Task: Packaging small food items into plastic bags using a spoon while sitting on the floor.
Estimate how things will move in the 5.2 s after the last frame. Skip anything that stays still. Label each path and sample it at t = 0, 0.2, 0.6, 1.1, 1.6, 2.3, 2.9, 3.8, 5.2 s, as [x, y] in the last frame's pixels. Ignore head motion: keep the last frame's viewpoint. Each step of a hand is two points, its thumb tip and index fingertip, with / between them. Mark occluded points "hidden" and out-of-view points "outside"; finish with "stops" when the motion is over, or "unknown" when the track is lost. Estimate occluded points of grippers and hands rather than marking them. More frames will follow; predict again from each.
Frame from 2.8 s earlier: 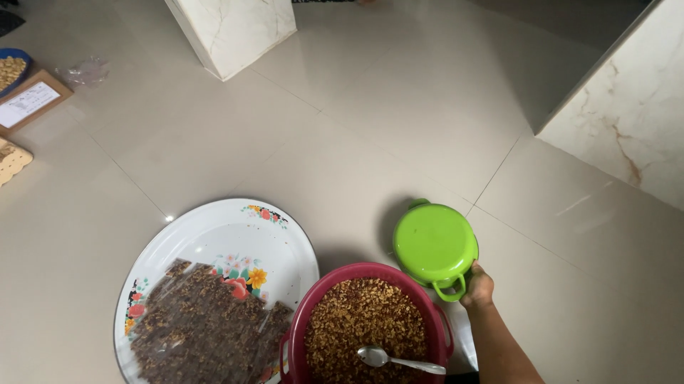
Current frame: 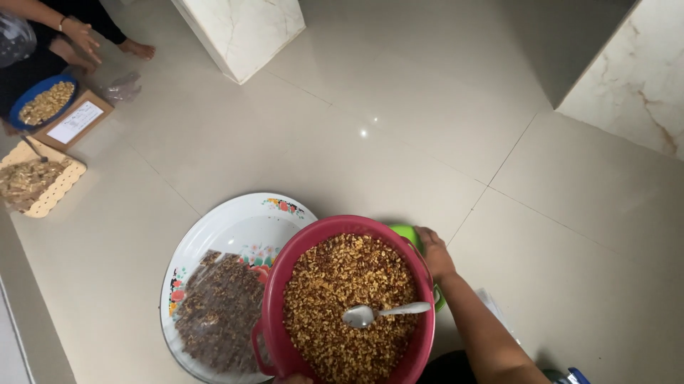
red basin of nut mixture: hidden [351, 312] [349, 336] [354, 369] outside stops
metal spoon: hidden [383, 312] [383, 329] [395, 358] [377, 368] [377, 368] [377, 368] [377, 368] [398, 357]
small clear plastic bag: hidden hidden outside outside outside [375, 348] [371, 340] [369, 352] [357, 330]
right hand: [402, 254]/[413, 228] [406, 269]/[403, 251] [421, 269]/[410, 263] [460, 295]/[438, 298] [425, 340]/[414, 338] [380, 322]/[378, 329] [381, 324]/[379, 329] [378, 341]/[382, 339] [408, 362]/[422, 344]

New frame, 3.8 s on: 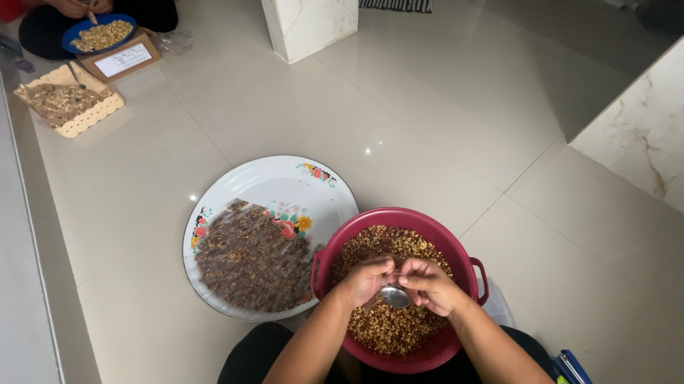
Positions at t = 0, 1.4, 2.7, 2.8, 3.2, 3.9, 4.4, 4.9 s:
metal spoon: [400, 299] [412, 303] [430, 268] [440, 265] [443, 254] [426, 254] [438, 228] [414, 254]
small clear plastic bag: [393, 288] [383, 270] [377, 270] [379, 273] [383, 273] [385, 273] [379, 268] [377, 267]
left hand: [391, 263]/[395, 269] [389, 281]/[388, 259] [385, 284]/[378, 250] [385, 285]/[378, 252] [388, 288]/[379, 254] [388, 289]/[382, 253] [384, 279]/[383, 266] [382, 280]/[381, 258]
right hand: [402, 281]/[405, 280] [420, 307]/[433, 296] [458, 247]/[452, 247] [476, 246]/[470, 243] [482, 238]/[481, 235] [454, 243]/[456, 232] [474, 221]/[472, 220] [436, 238]/[430, 239]

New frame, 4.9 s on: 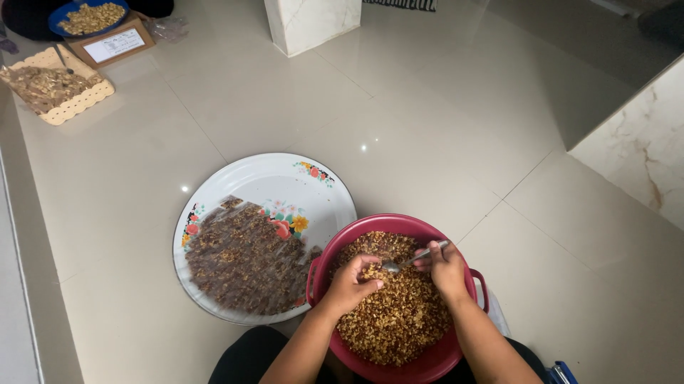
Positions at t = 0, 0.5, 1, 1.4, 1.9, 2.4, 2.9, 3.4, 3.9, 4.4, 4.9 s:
metal spoon: [413, 259] [444, 253] [455, 248] [450, 249] [437, 253] [422, 258] [429, 256] [423, 274] [462, 241] [441, 246] [439, 261]
small clear plastic bag: [374, 272] [375, 272] [383, 287] [385, 287] [388, 283] [383, 275] [382, 270] [380, 269] [385, 281] [387, 282] [381, 276]
left hand: [379, 286]/[379, 263] [379, 285]/[378, 267] [384, 303]/[387, 287] [383, 305]/[389, 286] [387, 302]/[388, 279] [385, 290]/[385, 267] [380, 280]/[377, 260] [379, 280]/[377, 262] [385, 294]/[386, 274] [385, 296]/[387, 273] [384, 290]/[380, 268]
right hand: [435, 244]/[429, 244] [470, 231]/[465, 232] [489, 223]/[483, 223] [477, 229]/[474, 226] [465, 235]/[466, 230] [457, 261]/[454, 256] [450, 239]/[448, 242] [442, 244]/[435, 249] [499, 219]/[492, 219] [468, 232]/[468, 231] [474, 267]/[469, 267]

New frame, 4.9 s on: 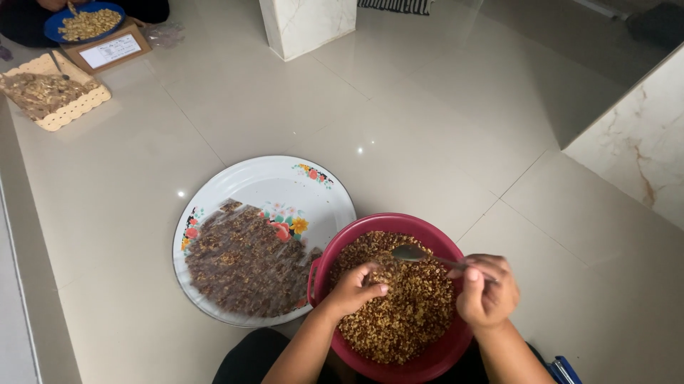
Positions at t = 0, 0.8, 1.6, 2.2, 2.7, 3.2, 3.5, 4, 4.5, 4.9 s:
metal spoon: [439, 259] [393, 317] stops
small clear plastic bag: [382, 276] [384, 282] [384, 285] [384, 287] [385, 295] [385, 295] [386, 295] [384, 297] [384, 295] [383, 291]
left hand: [385, 289]/[381, 268] [389, 293]/[390, 280] [381, 296]/[378, 295] [384, 299]/[389, 280] [384, 287]/[385, 278] [383, 287]/[381, 281] [380, 283]/[383, 280] [383, 288]/[385, 285] [383, 286]/[384, 285] [377, 277]/[378, 276]
right hand: [474, 264]/[469, 265] [391, 278]/[385, 267] [396, 275]/[384, 288] [395, 279]/[380, 290] [392, 278]/[377, 266] [391, 281]/[385, 281] [392, 283]/[388, 283] [388, 289]/[392, 293] [385, 296]/[383, 296] [381, 303]/[377, 287]

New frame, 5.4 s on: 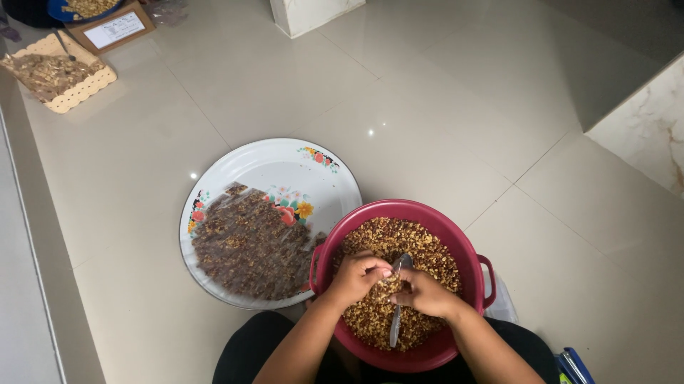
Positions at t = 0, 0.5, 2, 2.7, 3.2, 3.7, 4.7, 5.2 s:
small clear plastic bag: [390, 283] [390, 284] [395, 278] [395, 277] [393, 281] [397, 276] [388, 283] [308, 217]
left hand: [387, 271]/[389, 269] [390, 273]/[387, 272] [392, 284]/[396, 268] [397, 287]/[399, 266] [390, 274]/[390, 270] [390, 273]/[391, 267] [377, 274]/[379, 271] [291, 212]/[299, 205]
right hand: [395, 300]/[385, 280] [396, 278]/[392, 274] [401, 269]/[393, 263] [399, 270]/[390, 262] [394, 273]/[392, 267] [387, 287]/[393, 271] [394, 294]/[389, 293] [465, 261]/[468, 256]

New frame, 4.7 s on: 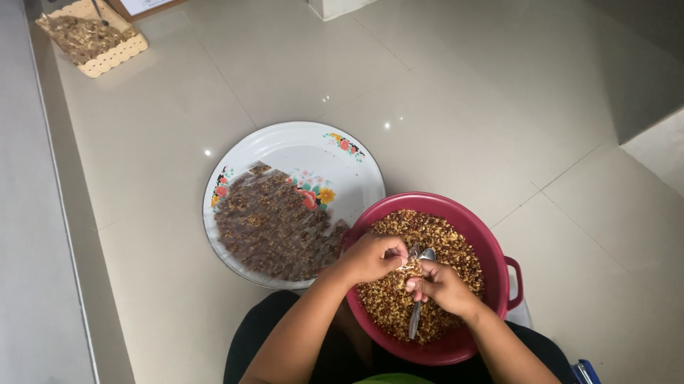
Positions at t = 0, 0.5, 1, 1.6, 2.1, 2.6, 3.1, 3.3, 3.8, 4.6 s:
small clear plastic bag: [409, 271] [336, 198] [305, 202] hidden hidden hidden hidden hidden hidden hidden
small clear plastic bag: hidden hidden hidden hidden hidden hidden [538, 274] [574, 281] [441, 279] [442, 294]
left hand: [401, 261]/[404, 259] [320, 192]/[328, 185] [303, 213]/[301, 197] [309, 204]/[311, 193] [445, 306]/[451, 305] [440, 287]/[447, 283] [445, 307]/[451, 303] [444, 307]/[452, 299] [430, 266]/[435, 257] [434, 264]/[437, 267]
right hand: [413, 283]/[408, 281] [492, 257]/[495, 251] [512, 285]/[514, 293] [498, 280]/[502, 290] [507, 278]/[513, 291] [516, 285]/[519, 293] [544, 285]/[557, 265] [578, 281]/[607, 271] [455, 267]/[461, 251] [459, 261]/[451, 260]

